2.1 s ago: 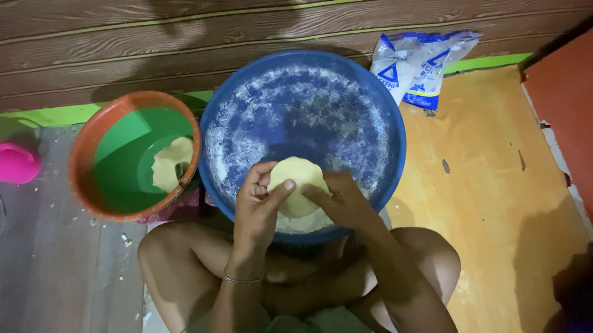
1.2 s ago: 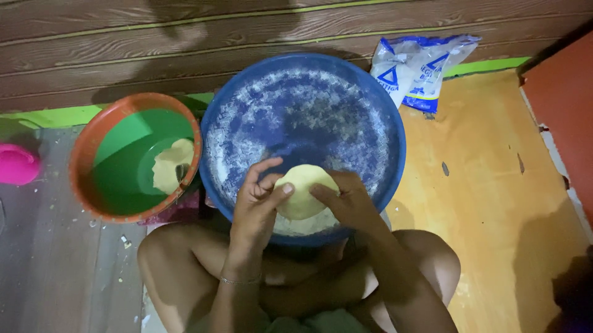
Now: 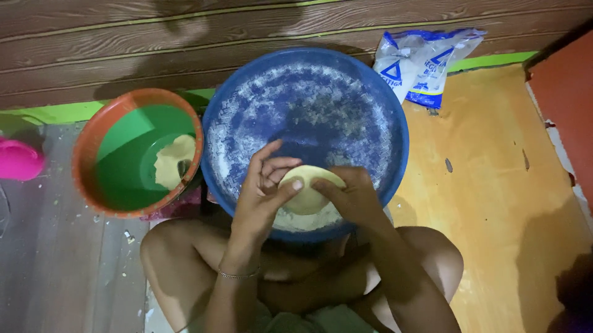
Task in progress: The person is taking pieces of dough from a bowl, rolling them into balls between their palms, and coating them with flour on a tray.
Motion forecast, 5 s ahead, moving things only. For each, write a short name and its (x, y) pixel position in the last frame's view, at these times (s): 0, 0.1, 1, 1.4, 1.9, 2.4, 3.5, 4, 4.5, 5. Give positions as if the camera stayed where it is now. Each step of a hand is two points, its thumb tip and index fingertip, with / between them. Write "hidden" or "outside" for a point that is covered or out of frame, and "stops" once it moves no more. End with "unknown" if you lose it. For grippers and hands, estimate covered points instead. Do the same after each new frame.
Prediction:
left hand: (302, 186)/(279, 144) (302, 189)/(286, 153) (307, 189)/(292, 152) (304, 192)/(291, 155) (299, 189)/(285, 159) (300, 182)/(283, 145) (300, 189)/(293, 169) (291, 183)/(281, 157) (291, 179)/(279, 148) (303, 189)/(287, 152)

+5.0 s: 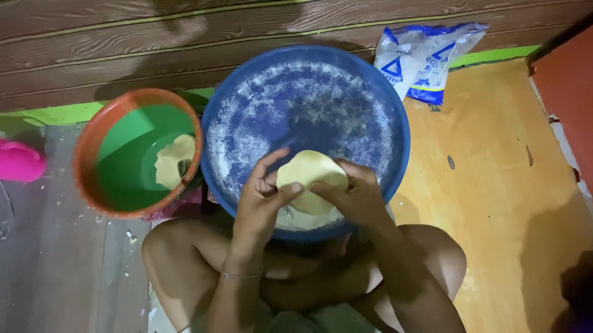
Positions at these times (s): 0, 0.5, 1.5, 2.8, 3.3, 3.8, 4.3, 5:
small piece of pale yellow dough: (311, 182) (309, 181) (311, 193) (313, 183) (306, 202) (313, 202) (307, 198) (310, 188)
left hand: (302, 188)/(286, 151) (296, 180)/(275, 146) (301, 183)/(270, 139) (296, 181)/(296, 161) (282, 171)/(293, 183) (301, 181)/(300, 190) (298, 177)/(297, 178) (318, 199)/(289, 148)
right hand: (311, 186)/(320, 183) (318, 180)/(321, 186) (317, 177)/(318, 188) (325, 169)/(327, 183) (314, 187)/(319, 195) (324, 174)/(330, 201) (310, 191)/(310, 176) (324, 170)/(319, 179)

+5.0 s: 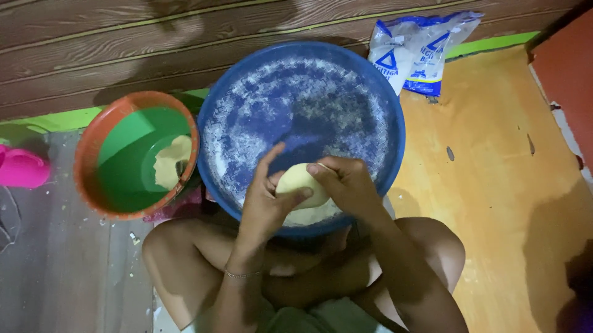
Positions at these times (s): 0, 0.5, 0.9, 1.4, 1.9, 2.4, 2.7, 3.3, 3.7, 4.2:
small piece of pale yellow dough: (302, 186) (292, 182) (276, 173) (270, 178) (287, 185) (280, 189) (275, 184) (247, 183) (256, 184) (258, 187)
left hand: (309, 197)/(279, 147) (290, 185)/(267, 146) (270, 173)/(251, 147) (266, 172)/(247, 137) (273, 176)/(269, 167) (271, 184)/(271, 172) (258, 180)/(254, 165) (204, 190)/(241, 164) (220, 190)/(258, 166) (249, 198)/(262, 175)
right hand: (315, 168)/(311, 177) (303, 178)/(301, 176) (300, 181)/(297, 167) (275, 162)/(273, 162) (291, 174)/(284, 173) (281, 177)/(282, 180) (284, 176)/(279, 178) (259, 211)/(258, 208) (266, 188)/(265, 181) (276, 207)/(261, 189)

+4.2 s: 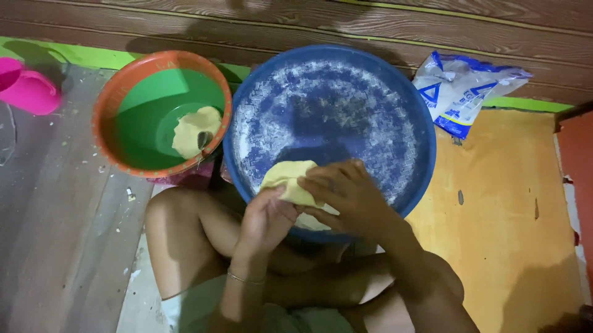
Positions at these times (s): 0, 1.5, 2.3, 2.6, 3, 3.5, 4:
left hand: (279, 190)/(296, 170) (295, 185)/(298, 179) (293, 189)/(294, 163) (294, 192)/(290, 168) (289, 198)/(294, 171) (292, 192)/(292, 178) (280, 191)/(289, 170)
right hand: (305, 206)/(299, 185) (303, 199)/(306, 189) (307, 201)/(305, 194) (303, 205)/(298, 195) (308, 204)/(306, 192) (295, 206)/(306, 200) (311, 205)/(311, 199)

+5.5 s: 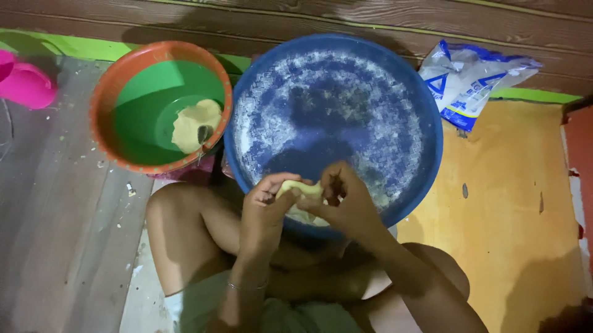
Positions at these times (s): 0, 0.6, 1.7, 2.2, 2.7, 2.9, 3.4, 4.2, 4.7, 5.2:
left hand: (299, 189)/(296, 176) (294, 192)/(298, 166) (293, 186)/(274, 160) (290, 185)/(294, 159) (304, 196)/(302, 169) (300, 190)/(295, 171) (289, 182)/(295, 165) (298, 186)/(295, 168) (295, 184)/(301, 162) (297, 187)/(305, 167)
right hand: (302, 205)/(325, 190) (312, 201)/(310, 195) (295, 220)/(302, 204) (305, 202)/(304, 199) (305, 198)/(324, 190) (299, 198)/(322, 192) (305, 203)/(303, 196) (296, 210)/(309, 193) (307, 206)/(304, 195) (304, 205)/(310, 200)

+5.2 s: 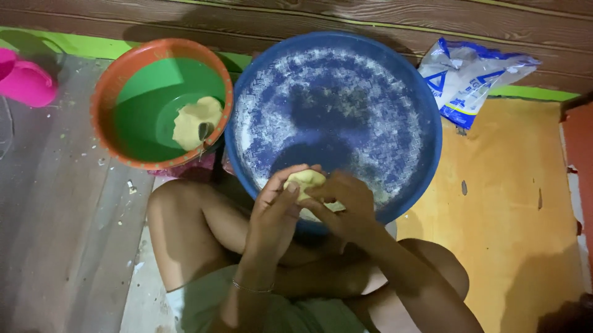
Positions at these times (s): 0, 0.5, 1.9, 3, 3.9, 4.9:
left hand: (296, 184)/(305, 165) (294, 185)/(292, 165) (300, 188)/(298, 164) (312, 200)/(307, 174) (298, 192)/(300, 159) (311, 196)/(304, 167)
right hand: (304, 202)/(310, 197) (299, 212)/(305, 194) (318, 191)/(323, 180) (310, 191)/(330, 188) (316, 192)/(312, 186) (314, 184)/(335, 186)

